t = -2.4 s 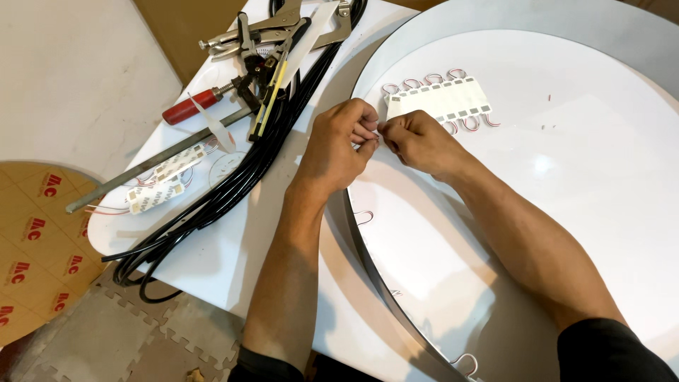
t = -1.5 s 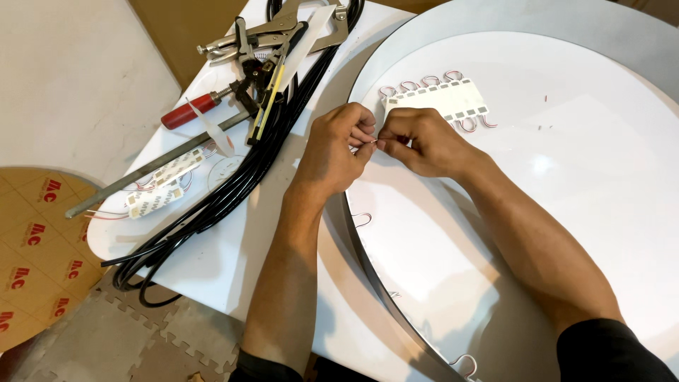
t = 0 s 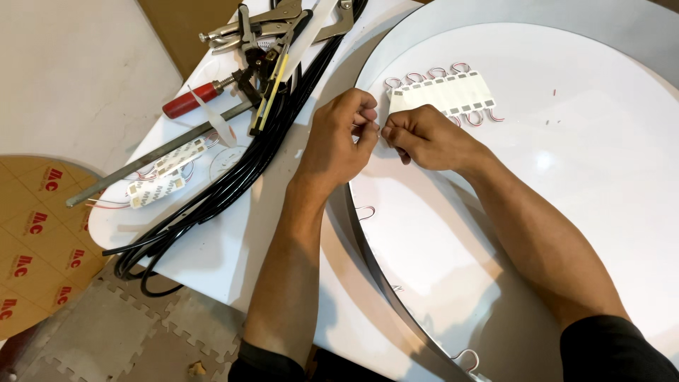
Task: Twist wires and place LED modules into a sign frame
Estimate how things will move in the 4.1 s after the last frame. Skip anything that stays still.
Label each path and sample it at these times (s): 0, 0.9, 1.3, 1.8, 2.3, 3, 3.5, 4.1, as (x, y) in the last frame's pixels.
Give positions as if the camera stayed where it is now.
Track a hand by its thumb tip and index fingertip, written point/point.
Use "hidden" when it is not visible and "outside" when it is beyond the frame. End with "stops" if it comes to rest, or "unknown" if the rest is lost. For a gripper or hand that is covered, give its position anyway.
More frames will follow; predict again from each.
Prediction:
left hand: (370, 123)/(372, 109) (374, 129)/(368, 101) (376, 136)/(378, 113) (379, 135)/(377, 115) (371, 136)/(374, 113) (366, 129)/(375, 110) (370, 133)/(371, 111) (372, 131)/(376, 119)
right hand: (388, 132)/(399, 153) (382, 133)/(378, 123) (383, 130)/(386, 118) (388, 132)/(387, 113) (390, 139)/(383, 126) (367, 128)/(364, 118) (372, 129)/(383, 109) (389, 121)/(392, 102)

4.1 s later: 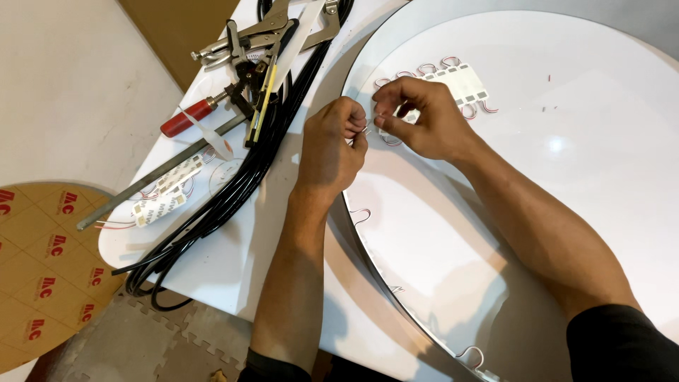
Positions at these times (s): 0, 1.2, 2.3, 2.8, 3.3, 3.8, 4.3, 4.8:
right hand: (376, 123)/(377, 105) (375, 132)/(379, 145) (375, 121)/(382, 145) (376, 124)/(376, 125) (379, 112)/(390, 144) (375, 123)/(376, 127) (386, 103)/(396, 128) (372, 127)/(376, 130)

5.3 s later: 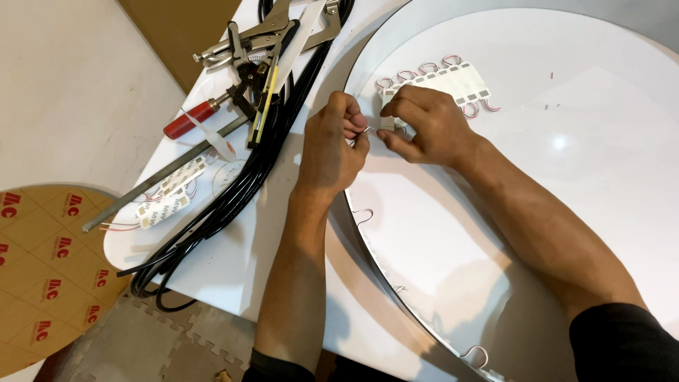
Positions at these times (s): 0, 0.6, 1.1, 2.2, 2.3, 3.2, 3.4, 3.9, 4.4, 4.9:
white LED module string with looped wires: (435, 86) (435, 86) (435, 86) (435, 86) (435, 86) (440, 74) (448, 60) (444, 70) (447, 64) (448, 63)
left hand: (363, 135)/(358, 116) (362, 135)/(358, 115) (364, 136)/(359, 117) (362, 134)/(359, 114) (362, 134)/(358, 113) (363, 133)/(358, 115) (363, 128)/(358, 112) (359, 121)/(354, 110) (357, 112)/(353, 109) (369, 139)/(380, 119)
right hand: (376, 129)/(386, 118) (374, 116)/(380, 131) (374, 125)/(370, 124) (385, 121)/(404, 102) (381, 128)/(399, 107) (417, 114)/(410, 83) (432, 107)/(419, 77) (402, 118)/(397, 111) (395, 113)/(402, 96) (392, 115)/(399, 109)

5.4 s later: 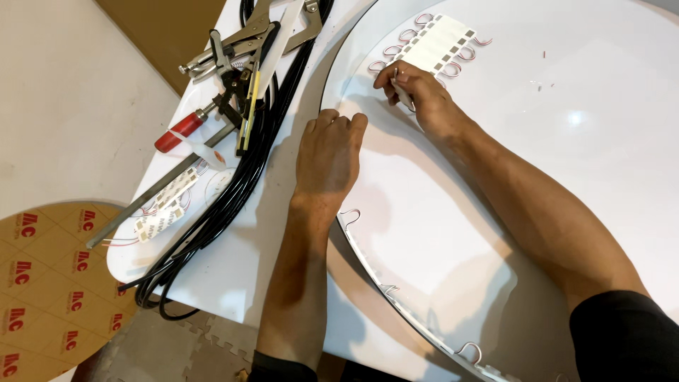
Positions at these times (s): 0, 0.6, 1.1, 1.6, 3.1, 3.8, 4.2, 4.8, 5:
white LED module string with looped wires: (431, 50) (423, 65) (416, 79) (415, 79) (418, 72) (419, 71) (421, 70) (427, 61) (429, 58)
thin red and white wire lead: hidden hidden (342, 129) (338, 130) (345, 139) (351, 141) (353, 144) (347, 139) (343, 138)
left hand: (337, 139)/(354, 140) (342, 132)/(349, 117) (341, 132)/(345, 116) (336, 133)/(335, 117) (346, 148)/(347, 133) (344, 147)/(346, 140) stops
right hand: (401, 77)/(379, 90) (378, 107)/(361, 92) (358, 118)/(349, 105) (373, 116)/(354, 114) (368, 121)/(359, 114) (375, 108)/(371, 98) (386, 98)/(370, 97) (385, 106)/(380, 89) (398, 101)/(382, 87)

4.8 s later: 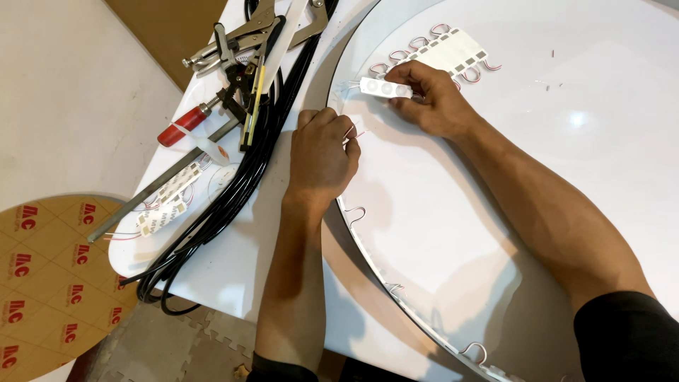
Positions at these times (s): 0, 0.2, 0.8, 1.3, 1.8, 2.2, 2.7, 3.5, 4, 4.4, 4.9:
white LED module string with looped wires: (436, 58) (437, 55) (439, 56) (438, 57) (435, 60) (435, 60) (435, 60) (437, 61) (430, 58) (430, 70) (421, 83)
thin red and white wire lead: (353, 136) (350, 135) (347, 132) (349, 125) (349, 131) (352, 132) (357, 132) (356, 124) (355, 120) (354, 123) (367, 126)
left hand: (350, 137)/(349, 138) (351, 135)/(349, 140) (347, 134)/(352, 133) (353, 126)/(353, 127) (353, 136)/(354, 125) (352, 131)/(351, 135) (353, 138)/(351, 134) (358, 123)/(356, 125) (357, 123)/(353, 124) (354, 123)/(349, 126) (343, 128)/(354, 108)
right hand: (392, 104)/(387, 86) (406, 99)/(390, 84) (401, 108)/(401, 93) (383, 112)/(395, 102) (388, 115)/(394, 107) (383, 119)/(388, 119) (381, 105)/(379, 106) (379, 126)/(369, 114) (373, 102)/(390, 83) (365, 105)/(348, 87) (353, 95)/(359, 87)

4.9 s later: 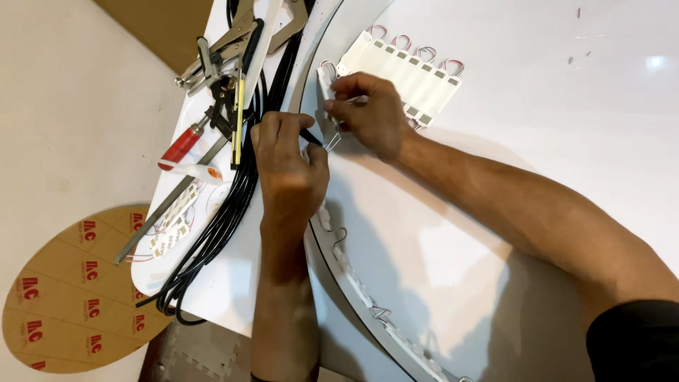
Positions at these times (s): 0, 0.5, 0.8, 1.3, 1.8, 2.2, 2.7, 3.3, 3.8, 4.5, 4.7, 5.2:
white LED module string with looped wires: (399, 81) (402, 80) (401, 79) (402, 75) (402, 77) (407, 74) (403, 79) (413, 79) stops
left hand: (304, 150)/(313, 128) (299, 155)/(310, 135) (318, 163)/(316, 159) (313, 165)/(317, 158) (299, 169)/(312, 128) (301, 166)/(312, 127) (308, 165)/(328, 134) (299, 139)/(319, 138) (311, 134)/(315, 138) (312, 133)/(315, 137) (315, 136)/(317, 140) (316, 134)/(321, 140)
right hand: (324, 105)/(331, 94) (323, 94)/(333, 87) (313, 96)/(326, 87) (311, 112)/(322, 101) (315, 116)/(322, 106) (317, 101)/(322, 103) (312, 117)/(318, 110) (314, 119)/(320, 111) (320, 121)/(320, 116) (325, 121)/(319, 123) (325, 126)/(317, 126) (329, 119)/(325, 100)

